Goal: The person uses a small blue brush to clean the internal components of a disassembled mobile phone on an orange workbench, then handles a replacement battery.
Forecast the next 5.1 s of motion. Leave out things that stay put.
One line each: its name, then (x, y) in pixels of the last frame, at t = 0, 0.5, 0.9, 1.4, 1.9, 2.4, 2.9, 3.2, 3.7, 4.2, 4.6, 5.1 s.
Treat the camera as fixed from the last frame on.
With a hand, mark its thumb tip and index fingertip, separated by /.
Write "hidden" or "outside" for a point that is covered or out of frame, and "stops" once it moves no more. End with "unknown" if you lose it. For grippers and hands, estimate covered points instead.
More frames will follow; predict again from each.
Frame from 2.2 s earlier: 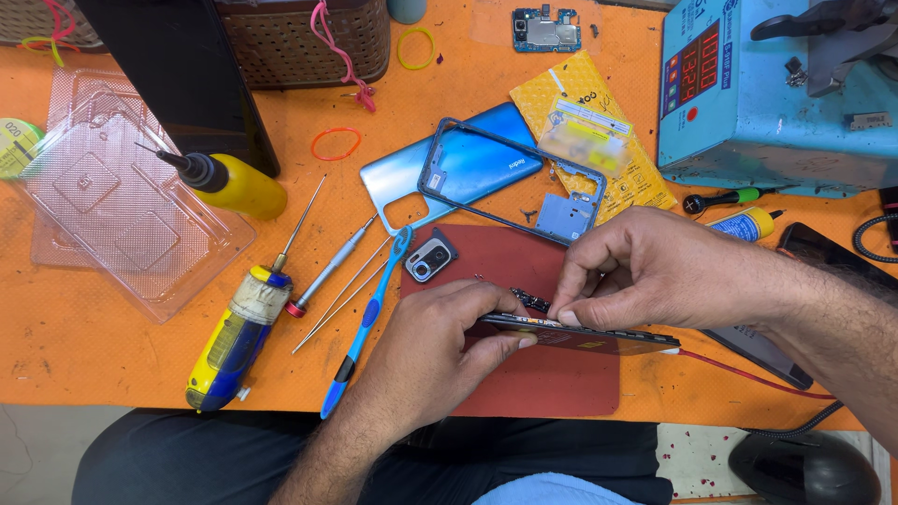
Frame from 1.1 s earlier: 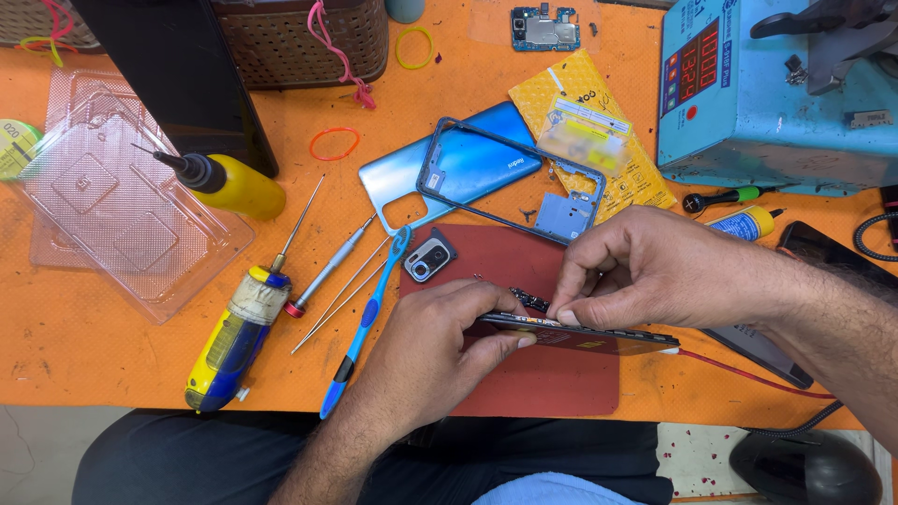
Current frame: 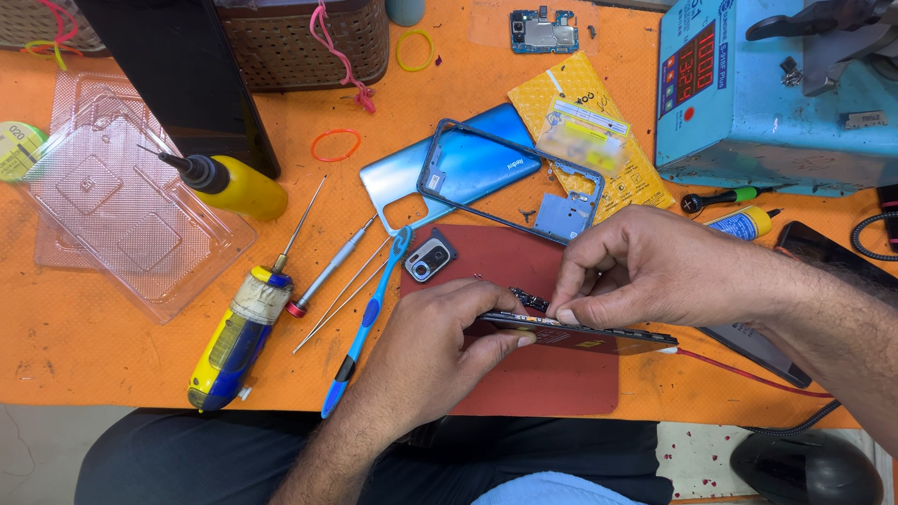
opened phone with exposed battery: (575, 334) (577, 334) (577, 335) (576, 334) (577, 335) (576, 335) (576, 334) (571, 334) (553, 326) (533, 358) (537, 369) (533, 370)
left hand: (519, 345)/(513, 317) (521, 346)/(513, 317) (523, 345)/(513, 319) (524, 346)/(514, 319) (520, 346)/(513, 317) (523, 346)/(513, 319) (524, 344)/(513, 317) (524, 345)/(513, 315) (520, 364)/(499, 261) (417, 363)/(377, 267) (381, 339)/(350, 277) (366, 324)/(347, 294)

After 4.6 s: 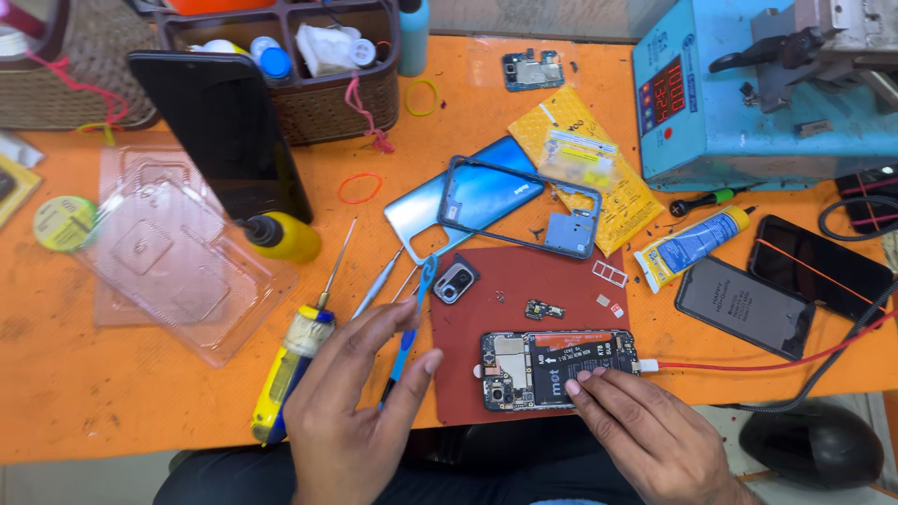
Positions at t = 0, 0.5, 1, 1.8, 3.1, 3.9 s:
blue toothbrush: (406, 341) (406, 330) (403, 343) (461, 345) (466, 337) (452, 339)
left hand: (431, 356)/(401, 305) (413, 344)/(396, 320) (422, 348)/(406, 322) (472, 373)/(491, 335) (480, 360)/(505, 318) (466, 363)/(490, 318)
right hand: (593, 417)/(577, 384) (588, 429)/(582, 400) (564, 331)/(563, 310) (562, 319)/(565, 297) (562, 315)/(555, 258) (543, 359)/(541, 311)

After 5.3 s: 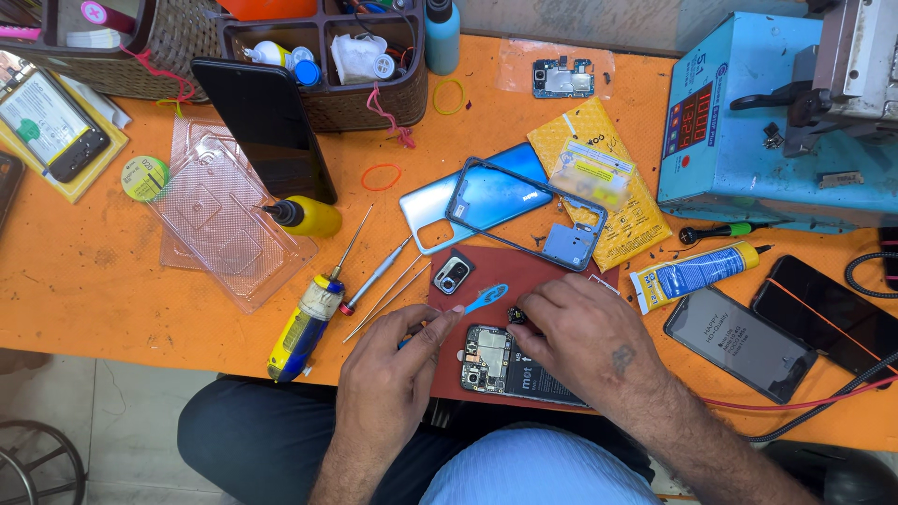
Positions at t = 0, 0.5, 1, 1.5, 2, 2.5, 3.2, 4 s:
blue toothbrush: (432, 323) (429, 323) (427, 321) (445, 331) (451, 338) (446, 330) (437, 332) (454, 328)
small black circuit board: (518, 316) (515, 316) (532, 318) (535, 305) (534, 314) stops
left hand: (429, 350)/(454, 308) (427, 348)/(451, 309) (425, 349)/(445, 308) (438, 354)/(464, 317) (448, 364)/(471, 324) (453, 354)/(476, 318) (440, 350)/(469, 318) (464, 341)/(488, 317)
right hand: (517, 332)/(530, 312) (539, 338)/(512, 311) (547, 337)/(537, 318) (553, 325)/(560, 299) (552, 331)/(545, 307) (539, 368)/(539, 324) (541, 370)/(542, 328) (546, 373)/(541, 327)

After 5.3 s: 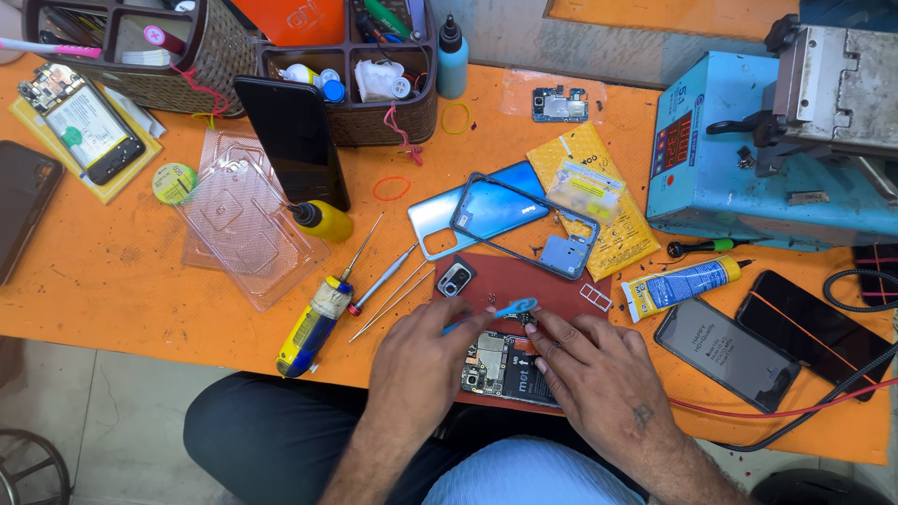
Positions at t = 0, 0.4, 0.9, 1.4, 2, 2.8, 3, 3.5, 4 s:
blue toothbrush: (460, 325) (458, 328) (465, 329) (450, 336) (456, 333) (446, 332) (460, 325) (461, 324) (438, 337)
left hand: (460, 343)/(481, 312) (460, 345)/(481, 320) (466, 347)/(486, 322) (460, 349)/(478, 327) (459, 348)/(476, 321) (446, 350)/(472, 322) (465, 339)/(488, 312) (464, 342)/(486, 309) (440, 359)/(455, 326)
right hand: (543, 373)/(536, 329) (541, 373)/(536, 332) (541, 372)/(537, 332) (541, 372)/(536, 331) (542, 372)/(534, 330) (540, 370)/(535, 329) (540, 371)/(534, 329) (540, 368)/(535, 329) (538, 344)/(544, 321)

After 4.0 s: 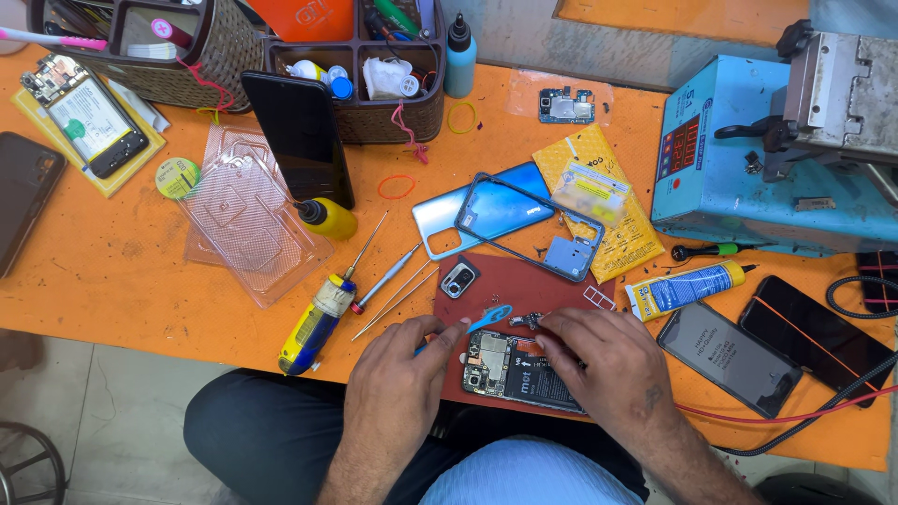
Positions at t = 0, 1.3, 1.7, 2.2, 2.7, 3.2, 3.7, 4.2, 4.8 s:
blue toothbrush: (442, 338) (471, 337) (465, 332) (470, 315) (481, 323) (487, 331) (487, 336) stops
small black circuit board: (528, 321) (543, 321) (532, 321) (538, 311) (546, 314) (553, 321) stops
left hand: (444, 360)/(459, 327) (474, 361)/(495, 317) (467, 359)/(491, 316) (471, 338)/(492, 306) (474, 341)/(498, 312) (479, 349)/(504, 315) (478, 351)/(503, 316) (485, 361)/(507, 327) (487, 355)/(502, 324)
right hand: (542, 346)/(548, 324) (539, 331)/(549, 315) (546, 331)/(549, 319) (546, 323)/(561, 304) (548, 327)/(566, 308) (550, 328)/(568, 310) (553, 328)/(565, 306) (559, 332)/(561, 308) (557, 334)/(564, 319)

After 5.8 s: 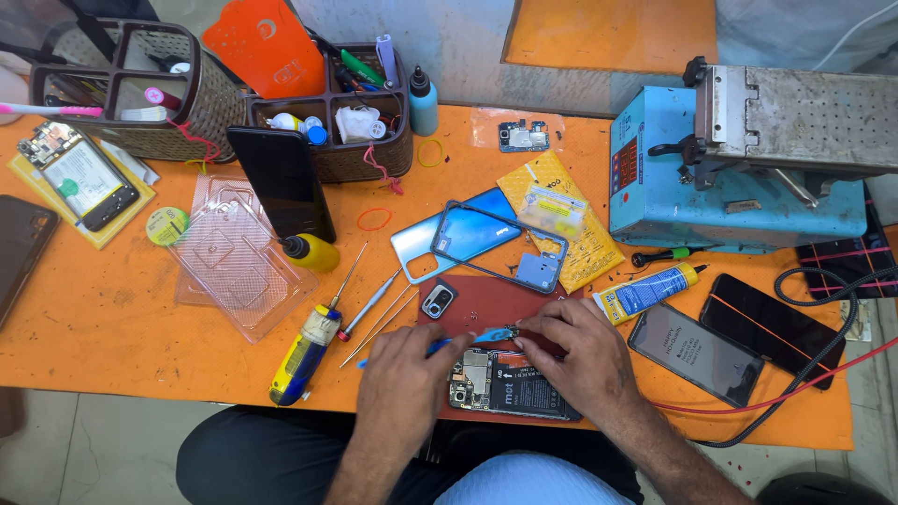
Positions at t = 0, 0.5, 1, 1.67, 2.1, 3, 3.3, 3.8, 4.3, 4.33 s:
blue toothbrush: (438, 346) (447, 341) (452, 341) (457, 344) (451, 345) (446, 338) (434, 348) (444, 342) (433, 347) (434, 349)
left hand: (447, 361)/(471, 330) (458, 358)/(477, 325) (470, 353)/(477, 329) (473, 354)/(483, 330) (465, 354)/(475, 326) (463, 349)/(476, 324) (458, 350)/(468, 328) stops
right hand: (523, 347)/(527, 326) (522, 347)/(526, 326) (522, 349)/(522, 322) (527, 349)/(534, 325) (532, 359)/(528, 339) (532, 375)/(522, 340) (531, 373)/(523, 340) (534, 377)/(522, 338) stops

